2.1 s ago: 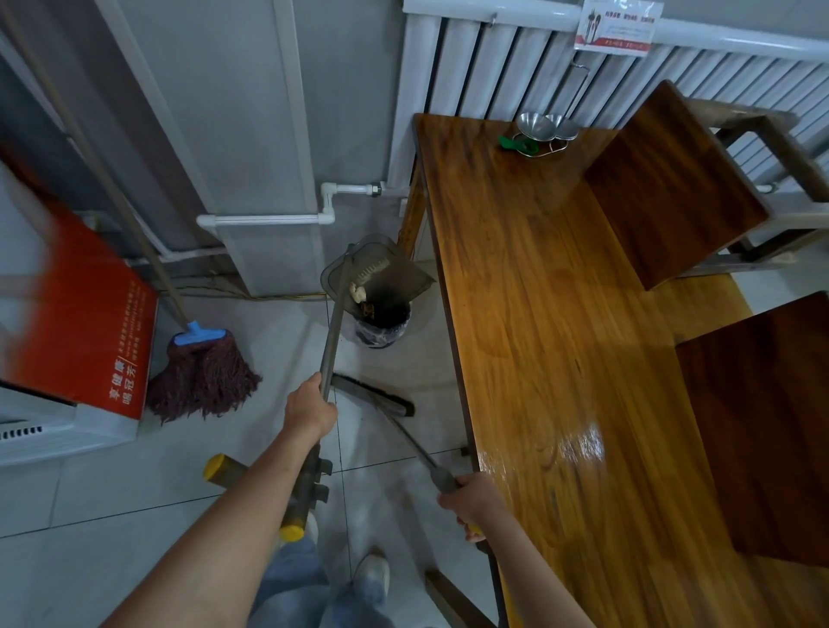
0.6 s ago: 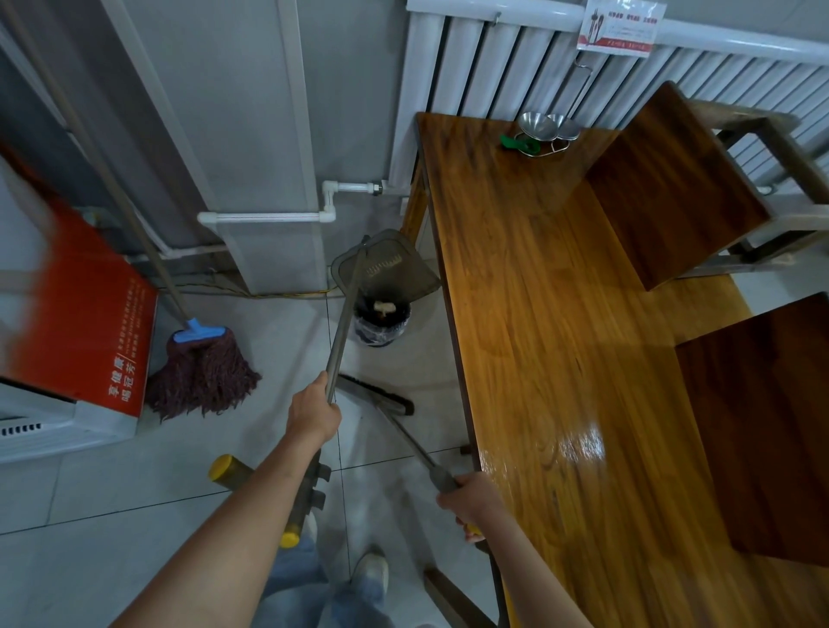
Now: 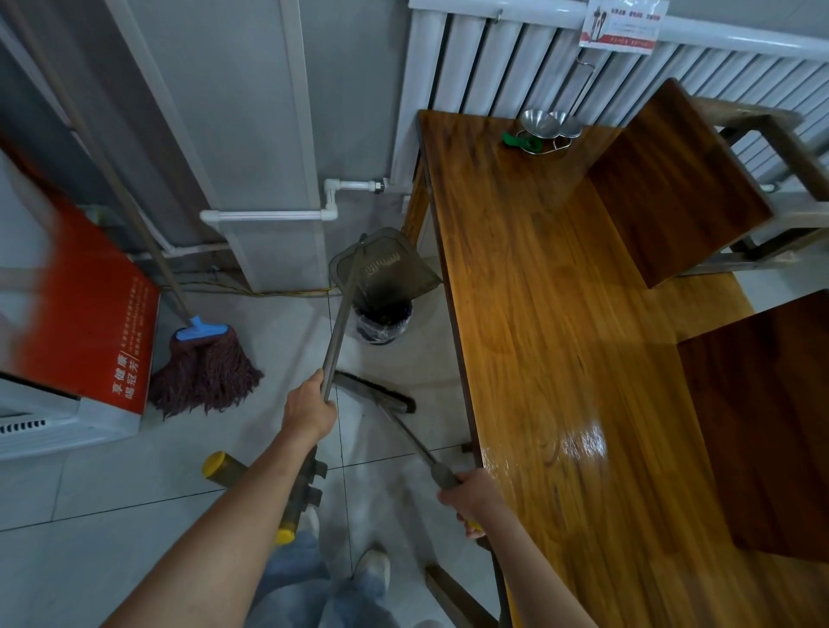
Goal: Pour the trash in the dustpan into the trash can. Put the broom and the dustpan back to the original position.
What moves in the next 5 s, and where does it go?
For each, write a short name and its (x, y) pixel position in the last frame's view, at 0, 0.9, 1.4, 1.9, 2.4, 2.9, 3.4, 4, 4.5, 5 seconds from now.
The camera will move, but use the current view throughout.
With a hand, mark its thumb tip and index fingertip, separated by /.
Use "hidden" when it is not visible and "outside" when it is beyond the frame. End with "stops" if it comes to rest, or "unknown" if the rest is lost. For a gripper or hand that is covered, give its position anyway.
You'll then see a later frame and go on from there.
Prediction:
gray long-handled dustpan: (383, 268) (363, 283) (340, 321) (290, 388) (279, 450) (257, 444) (265, 474) (239, 520) (221, 612) outside
gray broom with yellow tip: (395, 418) (393, 435) (394, 466) (376, 517) (360, 540) (378, 532) (371, 507) (366, 517) (357, 527) (364, 556)
left hand: (328, 399)/(321, 368) (302, 418)/(305, 389) (284, 476)/(266, 441) (232, 548)/(221, 516) (226, 595)/(214, 571) (219, 591)/(199, 569) (239, 609)/(226, 605) (238, 611)/(235, 604) (161, 534)/(192, 585) (282, 627)/(268, 590)
right hand: (439, 494)/(446, 490) (439, 503)/(445, 502) (436, 537)/(443, 537) (414, 587)/(423, 598) (395, 622)/(405, 627) (410, 626)/outside (403, 608)/(407, 614) (387, 621)/(397, 625) (375, 624)/(387, 625) outside/(405, 620)

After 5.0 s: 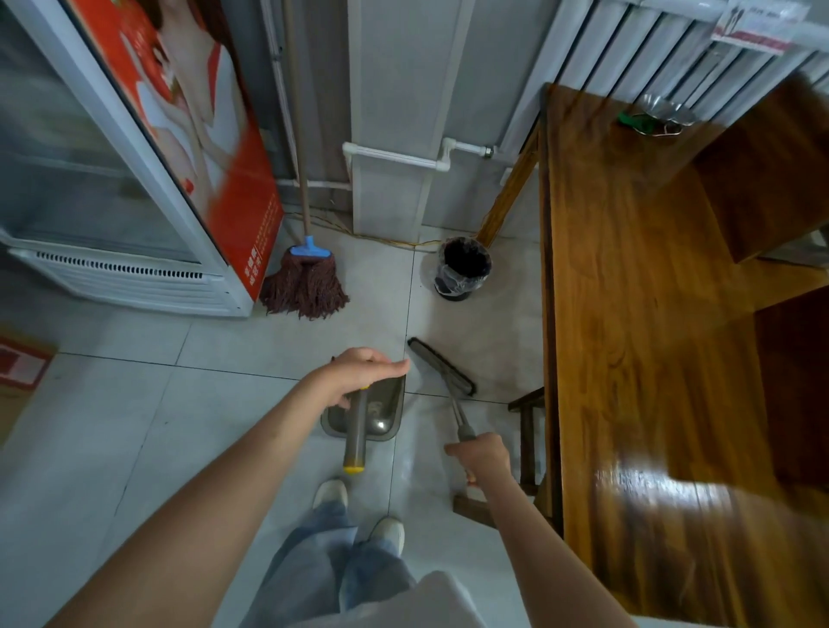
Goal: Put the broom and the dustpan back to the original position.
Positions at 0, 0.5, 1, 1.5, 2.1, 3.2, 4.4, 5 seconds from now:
gray long-handled dustpan: (373, 412) (393, 429) (391, 427) (369, 405) (348, 359) (366, 305) (456, 328) (464, 324)
gray broom with yellow tip: (449, 388) (458, 403) (466, 407) (460, 388) (443, 360) (437, 357) (517, 323) (519, 313)
left hand: (416, 362)/(393, 364) (402, 403)/(371, 370) (384, 396)/(362, 353) (354, 360)/(338, 352) (366, 277)/(348, 291) (408, 220)/(392, 215) (486, 246)/(465, 248) (478, 291)/(467, 268)
right hand: (448, 447)/(471, 446) (455, 473)/(480, 462) (463, 467)/(480, 441) (495, 402)/(522, 380) (505, 339)/(544, 323) (573, 308)/(629, 314) (596, 280)/(626, 275) (554, 293)/(581, 279)

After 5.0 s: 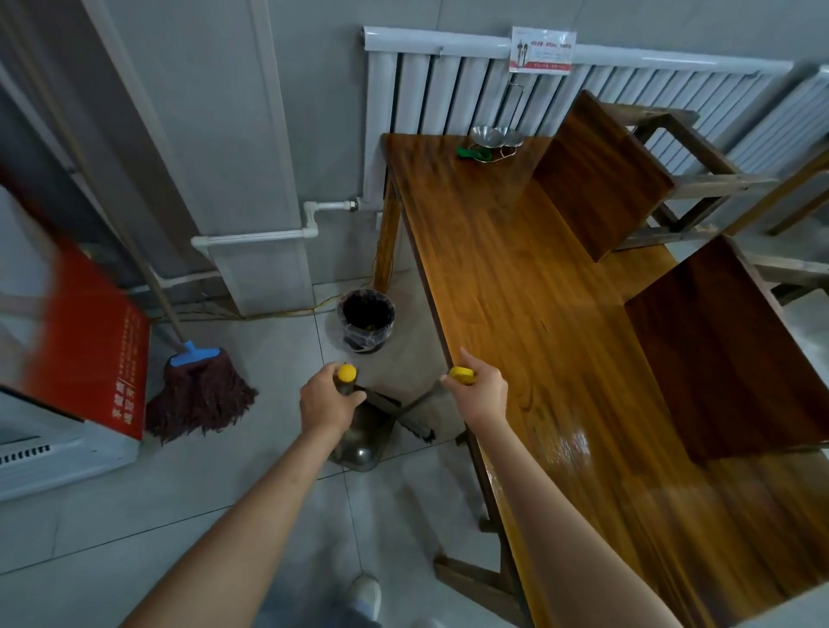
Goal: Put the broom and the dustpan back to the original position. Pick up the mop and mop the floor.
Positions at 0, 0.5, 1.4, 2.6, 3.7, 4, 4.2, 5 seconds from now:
gray long-handled dustpan: (363, 436) (362, 446) (363, 455) (384, 445) (378, 456) (392, 473) (363, 435) (363, 435)
gray broom with yellow tip: (414, 404) (409, 412) (427, 397) (435, 382) (439, 389) (439, 393) (402, 385) (402, 385)
left hand: (366, 394)/(348, 371) (363, 419)/(337, 372) (403, 401)/(371, 381) (454, 402)/(391, 380) (449, 417)/(379, 388) (427, 418)/(363, 382) (385, 414)/(323, 375) (147, 355)/(109, 324)
right hand: (442, 375)/(464, 347) (442, 398)/(448, 371) (456, 367)/(450, 345) (473, 370)/(462, 355) (475, 391)/(482, 340) (471, 383)/(480, 335) (452, 366)/(464, 316) (237, 310)/(257, 269)

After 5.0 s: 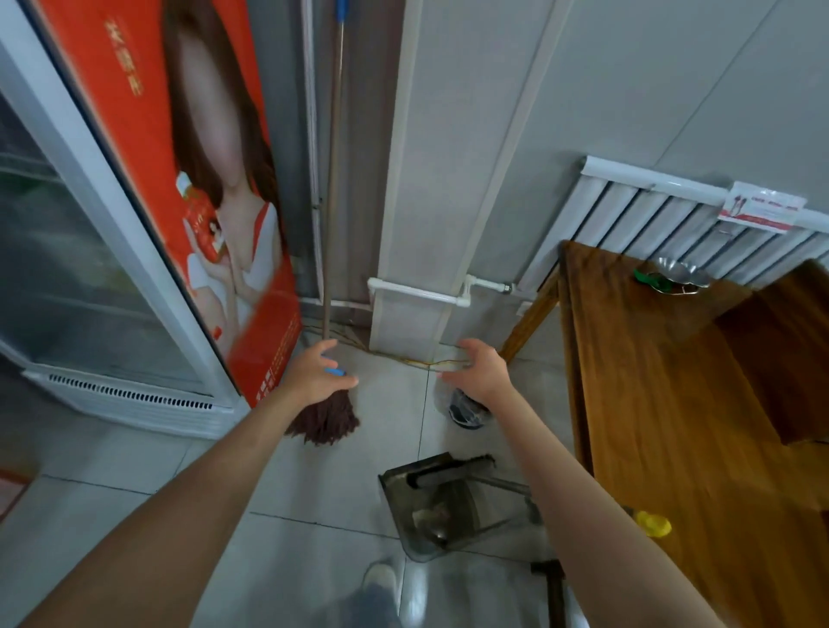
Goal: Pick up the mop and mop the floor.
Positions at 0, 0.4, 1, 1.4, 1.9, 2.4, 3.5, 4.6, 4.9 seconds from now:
maroon string mop with wooden handle: (329, 395) (329, 395) (329, 395) (329, 395) (329, 395) (321, 235) (289, 337) (299, 427) (289, 436)
left hand: (359, 382)/(335, 344) (333, 303)/(310, 282) (316, 221)/(302, 205) (327, 189)/(312, 174) (334, 179)/(325, 162) (331, 181)/(328, 169) (356, 303)/(361, 324) (334, 581)/(319, 545) (316, 593)/(305, 560)
right hand: (438, 371)/(459, 339) (403, 297)/(418, 277) (361, 209)/(379, 202) (345, 163)/(362, 157) (342, 111)/(347, 99) (343, 114)/(344, 101) (366, 294)/(361, 308) outside outside

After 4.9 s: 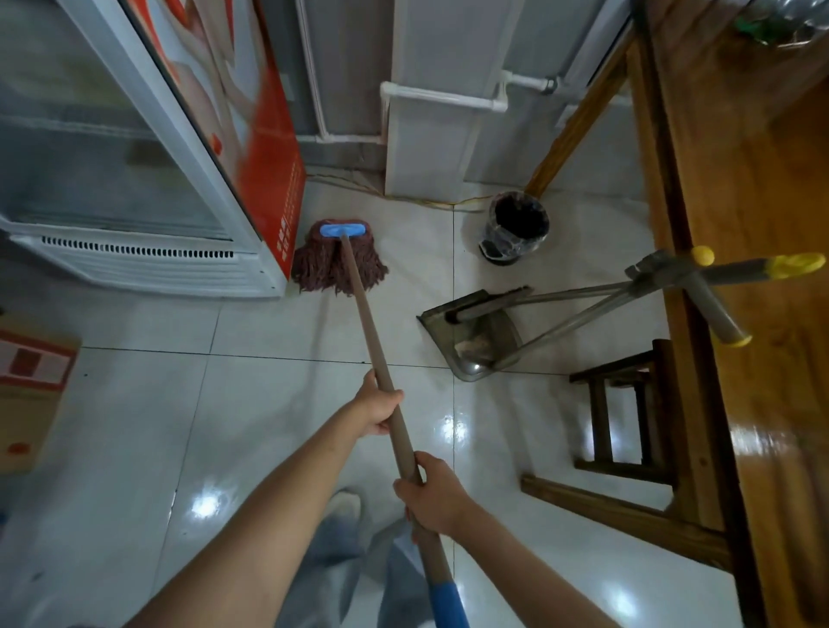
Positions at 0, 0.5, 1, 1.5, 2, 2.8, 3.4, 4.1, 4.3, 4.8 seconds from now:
maroon string mop with wooden handle: (342, 241) (341, 274) (355, 319) (311, 389) (244, 510) outside outside outside outside outside
left hand: (401, 394)/(380, 371) (385, 419)/(374, 391) (400, 459)/(387, 436) (365, 567)/(358, 537) outside outside outside outside outside outside
right hand: (398, 480)/(400, 473) (375, 495)/(380, 482) (398, 560)/(398, 551) outside outside outside outside outside outside outside

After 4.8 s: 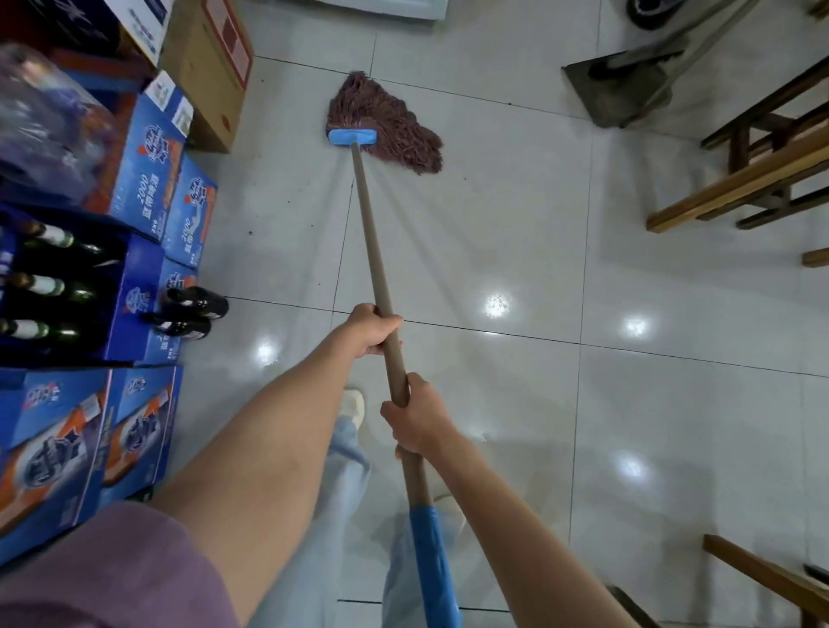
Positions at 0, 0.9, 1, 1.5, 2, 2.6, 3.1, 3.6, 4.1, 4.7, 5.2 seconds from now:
maroon string mop with wooden handle: (359, 133) (320, 231) (316, 260) (286, 287) (235, 179) (222, 180) (225, 327) (220, 388) (196, 281) (198, 254) (202, 260)
left hand: (398, 321)/(395, 322) (366, 418)/(363, 408) (371, 446)/(368, 436) (369, 476)/(365, 470) (294, 367)/(291, 367) (291, 359)/(289, 359) (312, 498)/(311, 496) (317, 552)/(314, 557) (287, 471)/(284, 473) (285, 462)/(284, 457) (292, 453)/(269, 407)
right hand: (387, 403)/(395, 397) (347, 523)/(357, 503) (357, 560)/(366, 542) (361, 600)/(369, 584) (265, 460)/(276, 451) (256, 453)/(270, 441) outside/(298, 613) outside (272, 587)/(281, 570) (269, 567)/(276, 554) (261, 555)/(275, 529)

